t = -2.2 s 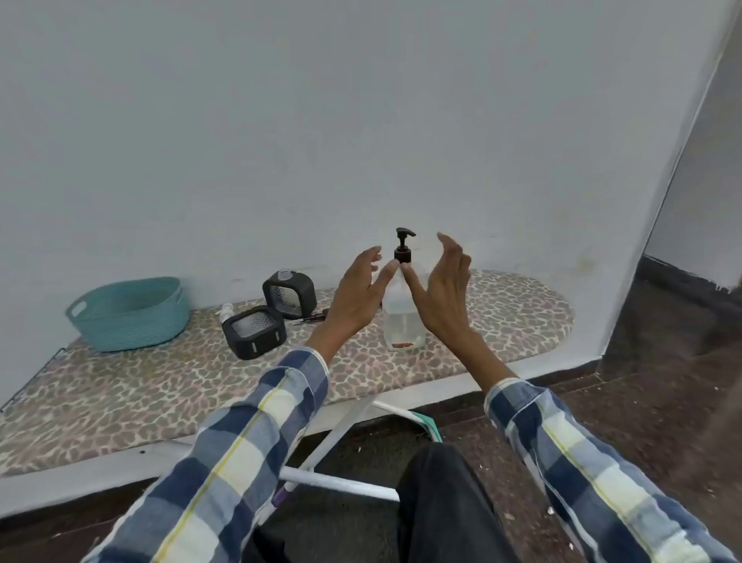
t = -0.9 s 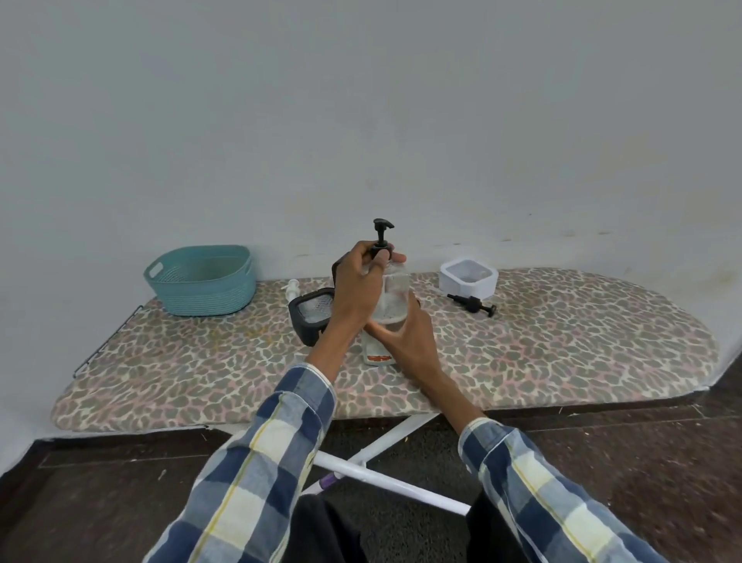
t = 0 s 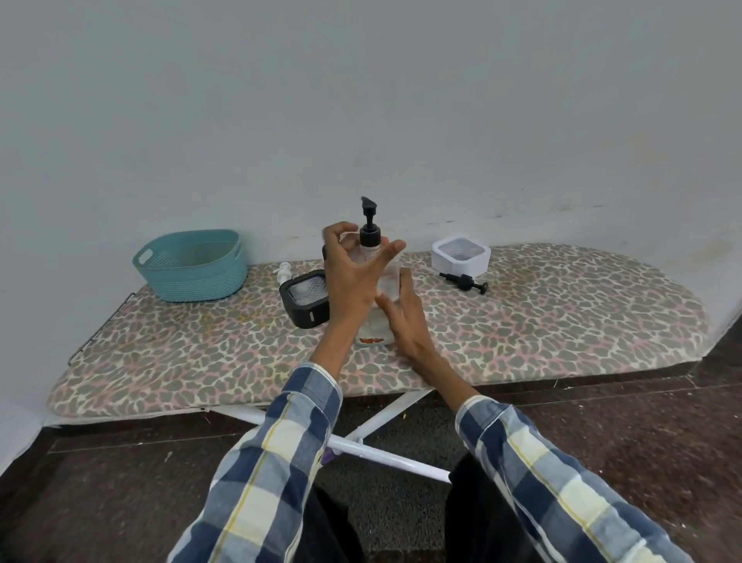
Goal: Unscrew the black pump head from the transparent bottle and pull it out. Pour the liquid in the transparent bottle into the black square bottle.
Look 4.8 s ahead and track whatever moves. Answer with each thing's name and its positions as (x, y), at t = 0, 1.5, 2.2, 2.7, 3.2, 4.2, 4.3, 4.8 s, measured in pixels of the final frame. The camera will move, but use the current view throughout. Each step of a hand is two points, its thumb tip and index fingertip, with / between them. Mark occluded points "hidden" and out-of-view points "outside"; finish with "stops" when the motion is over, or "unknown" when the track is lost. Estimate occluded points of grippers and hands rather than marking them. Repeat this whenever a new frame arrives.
transparent bottle: (376, 295) (375, 298) (375, 298) (378, 297) (378, 298) (376, 293) (378, 293) (387, 284)
black pump head with long tube: (370, 231) (371, 228) (406, 152) (536, 145) (544, 283) (519, 282) stops
left hand: (403, 243)/(361, 232) (391, 255)/(376, 245) (402, 258)/(380, 255) (405, 254)/(377, 254) (404, 252)/(375, 251) (395, 250)/(374, 248) (379, 249)/(371, 250) (302, 292)/(280, 297)
right hand: (373, 287)/(387, 270) (362, 235)/(374, 226) (392, 161)/(401, 154) (534, 142)/(515, 160) (530, 280)/(529, 293) (353, 320)/(378, 277) (353, 319)/(377, 278) (365, 306)/(396, 274)

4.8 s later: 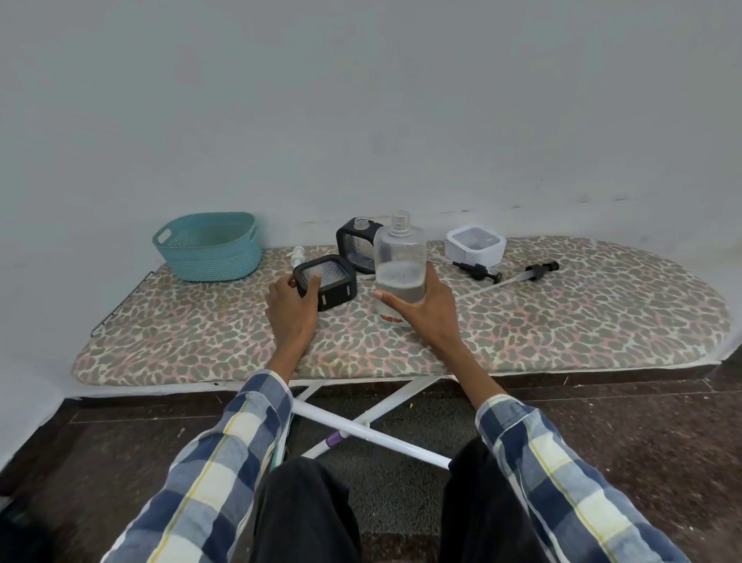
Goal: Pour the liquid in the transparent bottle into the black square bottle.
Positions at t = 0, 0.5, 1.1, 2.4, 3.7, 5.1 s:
transparent bottle: (400, 268) (402, 267) (412, 263) (408, 271) (413, 254) (410, 245)
left hand: (315, 275)/(293, 279) (333, 293)/(307, 259) (311, 283)/(300, 256) (314, 283)/(316, 252) (315, 274)/(314, 252) (314, 275)/(310, 254)
right hand: (377, 289)/(410, 259) (376, 288)/(411, 257) (398, 280)/(434, 255) (413, 301)/(421, 258) (434, 282)/(416, 237) (443, 272)/(412, 228)

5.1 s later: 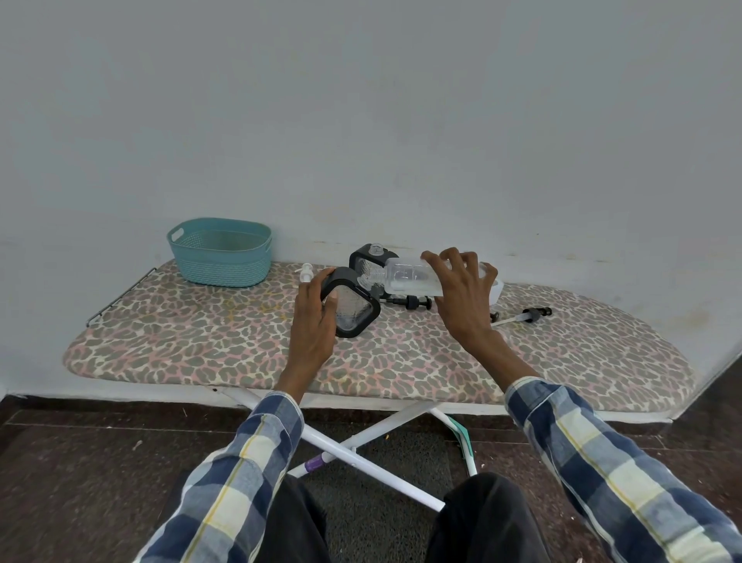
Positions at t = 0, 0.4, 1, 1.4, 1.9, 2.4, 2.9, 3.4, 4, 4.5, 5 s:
right hand: (452, 305)/(429, 261) (454, 305)/(430, 261) (457, 304)/(430, 260) (461, 305)/(431, 261) stops

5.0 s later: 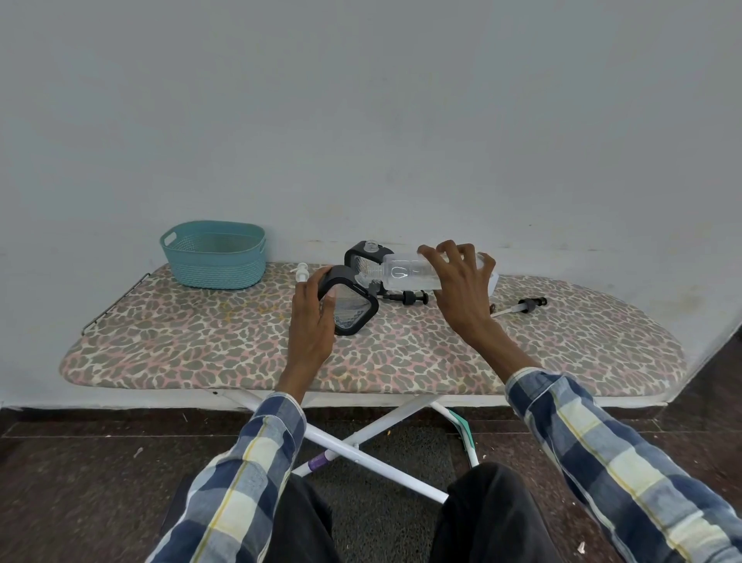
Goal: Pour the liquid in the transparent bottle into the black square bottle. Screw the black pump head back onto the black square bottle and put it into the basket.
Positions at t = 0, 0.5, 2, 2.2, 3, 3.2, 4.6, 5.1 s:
black pump head with short tube: (493, 308) (493, 308) (487, 303) (494, 291) (491, 273) (479, 273) (379, 273) (360, 272)
left hand: (331, 289)/(328, 269) (325, 291)/(322, 272) (343, 294)/(336, 283) (343, 295)/(336, 283) (341, 296)/(338, 281) (338, 296)/(335, 280) (335, 300)/(335, 288) (328, 291)/(324, 287)
right hand: (460, 295)/(428, 253) (395, 301)/(426, 270) (466, 312)/(474, 301) (468, 297)/(477, 288) (441, 275)/(442, 262) (429, 275)/(428, 261) (353, 285)/(364, 270) (348, 277)/(351, 265)

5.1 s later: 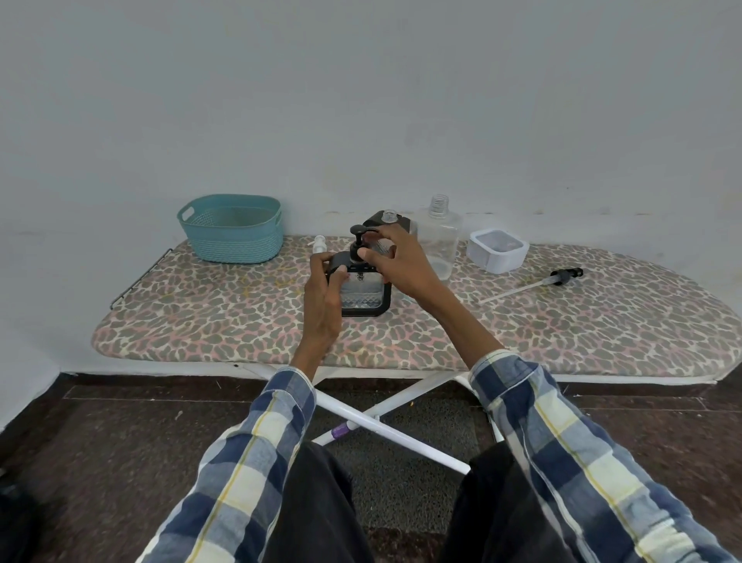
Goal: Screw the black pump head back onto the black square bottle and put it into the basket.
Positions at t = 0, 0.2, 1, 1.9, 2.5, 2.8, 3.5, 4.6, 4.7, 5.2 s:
left hand: (343, 265)/(339, 260) (341, 260)/(339, 259) (339, 259)/(338, 268) (339, 258)/(336, 268) stops
right hand: (363, 249)/(367, 236) (355, 254)/(362, 244) (354, 256)/(364, 240) (347, 253)/(358, 244) (356, 252)/(357, 239) (349, 251)/(361, 241) (357, 256)/(358, 242) (359, 257)/(358, 244) (358, 256)/(359, 245) (351, 253)/(364, 243)

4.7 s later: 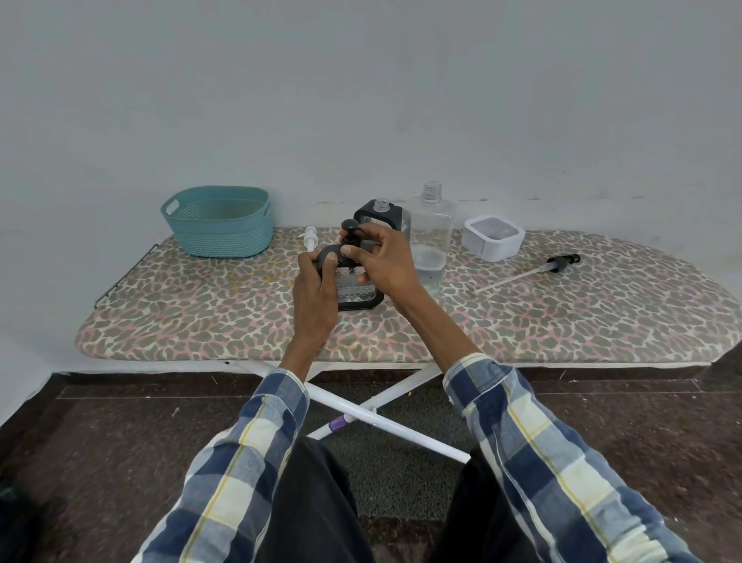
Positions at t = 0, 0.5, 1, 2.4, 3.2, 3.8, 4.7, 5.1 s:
black square bottle: (351, 281) (348, 281) (353, 280) (263, 231) (200, 191) (191, 206) (197, 206) (197, 206)
black pump head with short tube: (351, 236) (351, 236) (352, 240) (260, 193) (200, 156) (182, 185) (189, 184) (189, 184)
left hand: (328, 255)/(324, 268) (329, 254)/(327, 266) (330, 253)/(325, 264) (262, 224)/(243, 225) (201, 235)/(164, 222) (207, 238)/(169, 225) (333, 246)/(315, 225) (403, 231)/(352, 210)
right hand: (348, 247)/(349, 235) (342, 244)/(354, 233) (376, 235)/(359, 235) (252, 253)/(281, 195) (191, 200)/(212, 162) (176, 218)/(199, 192) (388, 242)/(386, 232) (418, 257)/(460, 233)

